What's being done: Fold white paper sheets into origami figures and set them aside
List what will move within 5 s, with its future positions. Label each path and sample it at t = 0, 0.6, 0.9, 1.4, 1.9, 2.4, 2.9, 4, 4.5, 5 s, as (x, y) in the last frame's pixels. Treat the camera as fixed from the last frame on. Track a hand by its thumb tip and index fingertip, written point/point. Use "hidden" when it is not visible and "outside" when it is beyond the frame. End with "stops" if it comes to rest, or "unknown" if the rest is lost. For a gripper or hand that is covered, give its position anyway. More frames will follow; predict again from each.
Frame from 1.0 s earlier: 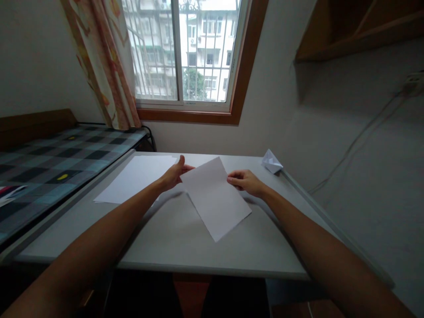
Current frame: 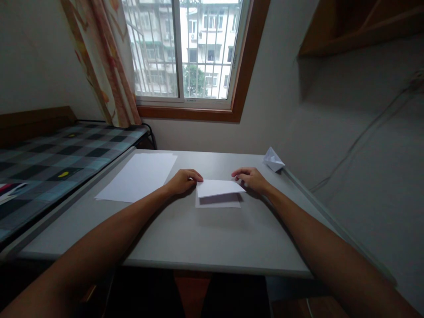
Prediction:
white paper sheet: (219, 191) (217, 193) (218, 193) (218, 170) (220, 187) stops
left hand: (196, 182)/(202, 182) (208, 199)/(214, 185) (208, 202)/(212, 189) (206, 172)/(205, 174) (211, 180)/(207, 183) (212, 182)/(208, 186) (211, 178)/(205, 186) stops
right hand: (235, 177)/(232, 177) (228, 189)/(221, 183) (227, 191)/(220, 182) (230, 177)/(230, 169) (227, 171)/(225, 172) (228, 172)/(228, 174) (228, 171)/(228, 172) (229, 172)/(230, 174) (232, 169)/(234, 173) (232, 169)/(231, 172)

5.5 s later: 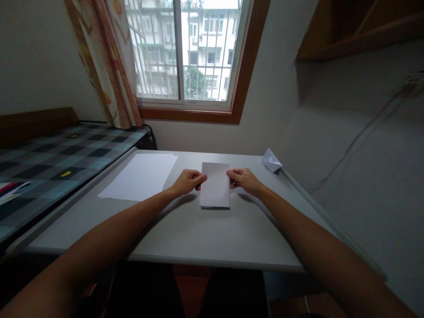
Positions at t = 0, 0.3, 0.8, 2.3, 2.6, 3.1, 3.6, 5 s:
white paper sheet: (215, 185) (216, 186) (218, 181) (218, 174) (216, 171) (215, 169) stops

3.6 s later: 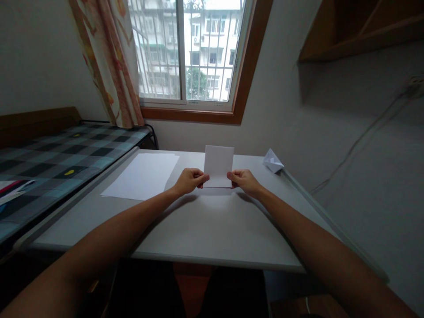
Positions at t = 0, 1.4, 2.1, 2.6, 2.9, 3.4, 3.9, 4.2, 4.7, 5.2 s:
white paper sheet: (218, 168) (215, 166) (212, 164) (218, 189) (214, 204) (220, 204) (223, 205) (228, 203) (232, 206) (225, 198)
left hand: (210, 176)/(205, 182) (208, 173)/(204, 178) (207, 173)/(202, 178) (209, 177)/(207, 178) (214, 190)/(213, 191) (214, 189)/(208, 194) (213, 189)/(208, 194) (211, 189)/(206, 195) (213, 189)/(211, 195) (208, 183)/(205, 189)
right hand: (227, 174)/(231, 181) (225, 178)/(227, 184) (224, 176)/(227, 182) (235, 179)/(238, 184) (229, 189)/(229, 194) (225, 188)/(224, 191) (224, 189)/(221, 191) (228, 187)/(226, 190) (220, 188)/(217, 190) (235, 184)/(237, 188)

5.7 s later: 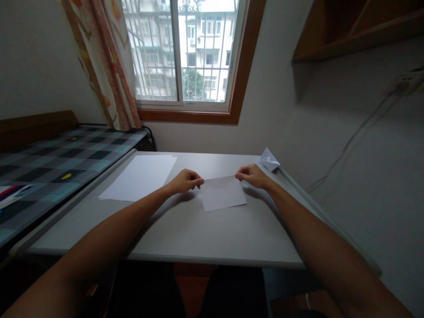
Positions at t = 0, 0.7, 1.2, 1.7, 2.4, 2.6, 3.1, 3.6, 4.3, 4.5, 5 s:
white paper sheet: (222, 193) (217, 184) (217, 188) (215, 189) (219, 187) (218, 187) (216, 187) (214, 192) (213, 196) (217, 203) (218, 199)
left hand: (203, 181)/(200, 187) (197, 175)/(194, 181) (198, 176)/(194, 182) (199, 177)/(196, 181) (204, 176)/(200, 178) (201, 175)/(199, 178) (203, 178)/(205, 184) (204, 181)/(204, 180) (205, 182)/(202, 183) (210, 188)/(206, 188) (207, 185)/(205, 185)
right hand: (235, 176)/(237, 179) (236, 177)/(229, 165) (234, 180)/(228, 173) (233, 180)/(228, 176) (229, 173)/(230, 172) (229, 173)/(229, 171) (230, 175)/(228, 173) (223, 181)/(222, 176) (227, 187)/(227, 188) (221, 190)/(217, 190) (221, 186)/(219, 189)

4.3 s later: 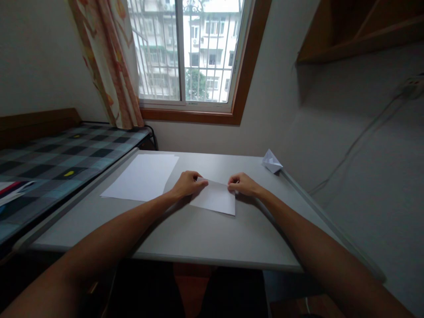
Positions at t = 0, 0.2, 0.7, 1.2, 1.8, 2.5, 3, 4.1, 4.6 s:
white paper sheet: (215, 197) (218, 204) (220, 199) (214, 184) (221, 184) (222, 200) (223, 205) (222, 199) (221, 200)
left hand: (207, 182)/(204, 183) (212, 188)/(208, 189) (209, 185)/(207, 185) (200, 173)/(198, 179) (200, 165)/(200, 168) (204, 187)/(202, 187) (205, 197)/(205, 188) (205, 195)/(219, 191) (209, 204)/(219, 195)
right hand: (229, 187)/(229, 189) (223, 191)/(219, 190) (223, 187)/(221, 189) (236, 181)/(226, 173) (233, 172)/(232, 176) (230, 189)/(227, 184) (227, 191)/(227, 188) (225, 181)/(220, 182) (226, 181)/(220, 183)

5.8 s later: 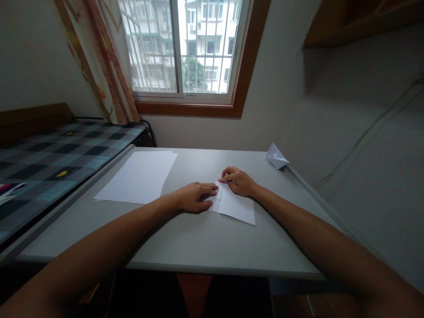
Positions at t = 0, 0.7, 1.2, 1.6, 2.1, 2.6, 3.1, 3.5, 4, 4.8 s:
left hand: (210, 205)/(219, 196) (210, 205)/(220, 197) (211, 206)/(220, 196) (212, 206)/(220, 196) (208, 204)/(218, 196) (205, 200)/(204, 201) (205, 189)/(201, 193) (204, 194)/(210, 194) (209, 194)/(211, 196) (206, 199)/(213, 189)
right hand: (229, 181)/(218, 183) (231, 181)/(223, 183) (232, 185)/(217, 184) (231, 185)/(220, 183) (233, 183)/(222, 180) (234, 183)/(223, 181) (233, 184)/(222, 181) (234, 183)/(223, 179) (220, 186)/(215, 184) (219, 188)/(211, 187)

